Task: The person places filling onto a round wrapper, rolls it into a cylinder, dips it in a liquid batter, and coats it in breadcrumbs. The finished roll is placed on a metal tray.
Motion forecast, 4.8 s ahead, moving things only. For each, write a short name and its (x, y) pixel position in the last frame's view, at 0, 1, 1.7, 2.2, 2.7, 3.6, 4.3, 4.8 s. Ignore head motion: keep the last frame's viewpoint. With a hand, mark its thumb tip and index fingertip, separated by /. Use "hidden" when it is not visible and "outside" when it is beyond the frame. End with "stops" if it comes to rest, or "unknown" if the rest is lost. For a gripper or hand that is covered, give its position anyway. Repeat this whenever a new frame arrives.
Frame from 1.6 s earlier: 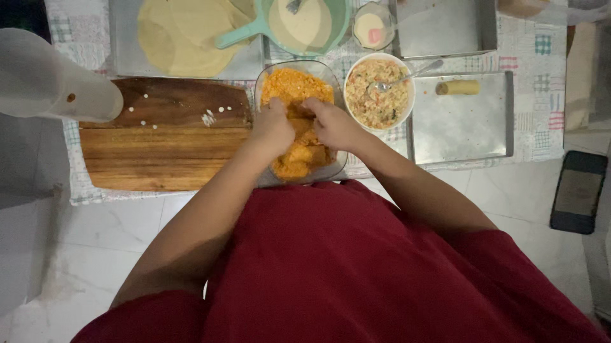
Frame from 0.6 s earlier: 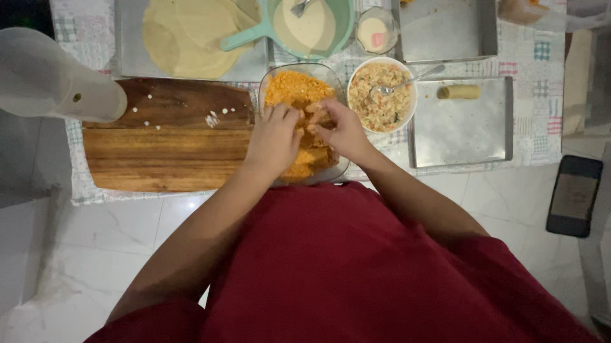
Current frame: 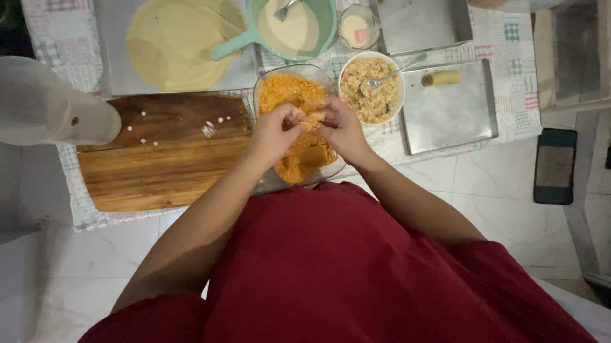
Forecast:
left hand: (304, 125)/(299, 119) (300, 123)/(307, 112) (298, 124)/(298, 115) (304, 127)/(297, 122) (294, 124)/(298, 112) (296, 120)/(291, 117) (293, 120)/(293, 116) (298, 113)/(292, 112)
right hand: (315, 129)/(312, 104) (308, 124)/(321, 83) (317, 124)/(317, 120) (318, 123)/(314, 115) (326, 120)/(317, 101) (317, 118)/(318, 107) (322, 116)/(318, 111) (313, 121)/(311, 116)

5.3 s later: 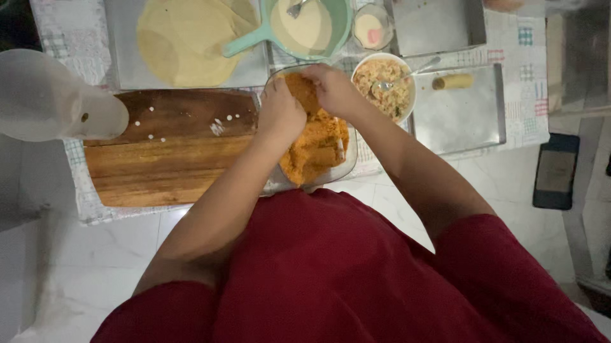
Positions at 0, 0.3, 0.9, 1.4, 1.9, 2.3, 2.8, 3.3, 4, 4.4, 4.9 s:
left hand: (293, 102)/(278, 77) (287, 100)/(282, 72) (289, 133)/(289, 112) (296, 140)/(301, 123) (308, 129)/(307, 112) (313, 127)/(319, 128) (324, 145)/(325, 131) (303, 137)/(312, 133) (296, 128)/(300, 120) (303, 126)/(301, 122) (305, 130)/(296, 127)
right hand: (322, 86)/(304, 73) (314, 85)/(293, 73) (333, 116)/(316, 104) (322, 143)/(311, 113) (354, 97)/(331, 88) (374, 103)/(345, 84) (373, 111)/(346, 88) (348, 127)/(340, 105) (322, 130)/(314, 120) (324, 131)/(316, 115) (320, 135)/(318, 117)

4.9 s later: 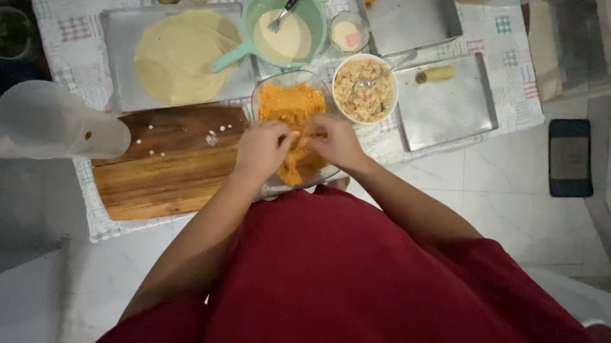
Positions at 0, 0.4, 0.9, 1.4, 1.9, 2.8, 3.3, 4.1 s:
pale yellow filled roll: (435, 74) (435, 74) (435, 74) (435, 74) (435, 74) (435, 74) (447, 79) (466, 73)
left hand: (294, 139)/(286, 137) (307, 142)/(308, 135) (298, 133)/(294, 127) (288, 134)/(288, 118) (292, 136)/(291, 131) (465, 101)/(446, 88) (452, 81)/(441, 80) (480, 68)/(474, 58)
right hand: (310, 142)/(307, 125) (307, 142)/(311, 107) (306, 139)/(300, 116) (310, 129)/(307, 123) (318, 146)/(305, 130) (483, 82)/(478, 78) (479, 78)/(486, 65) (489, 80)/(488, 64)

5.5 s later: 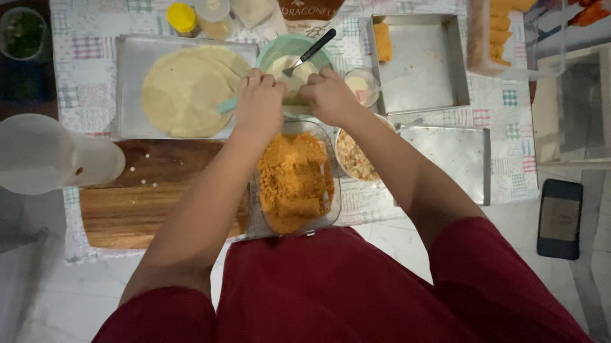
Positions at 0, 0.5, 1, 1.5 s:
left hand: (275, 103)/(280, 93) (275, 100)/(278, 91) (281, 146)/(284, 133) (272, 190)/(275, 176)
right hand: (313, 101)/(305, 99) (311, 99)/(301, 94) (319, 118)/(310, 112) (335, 134)/(307, 146)

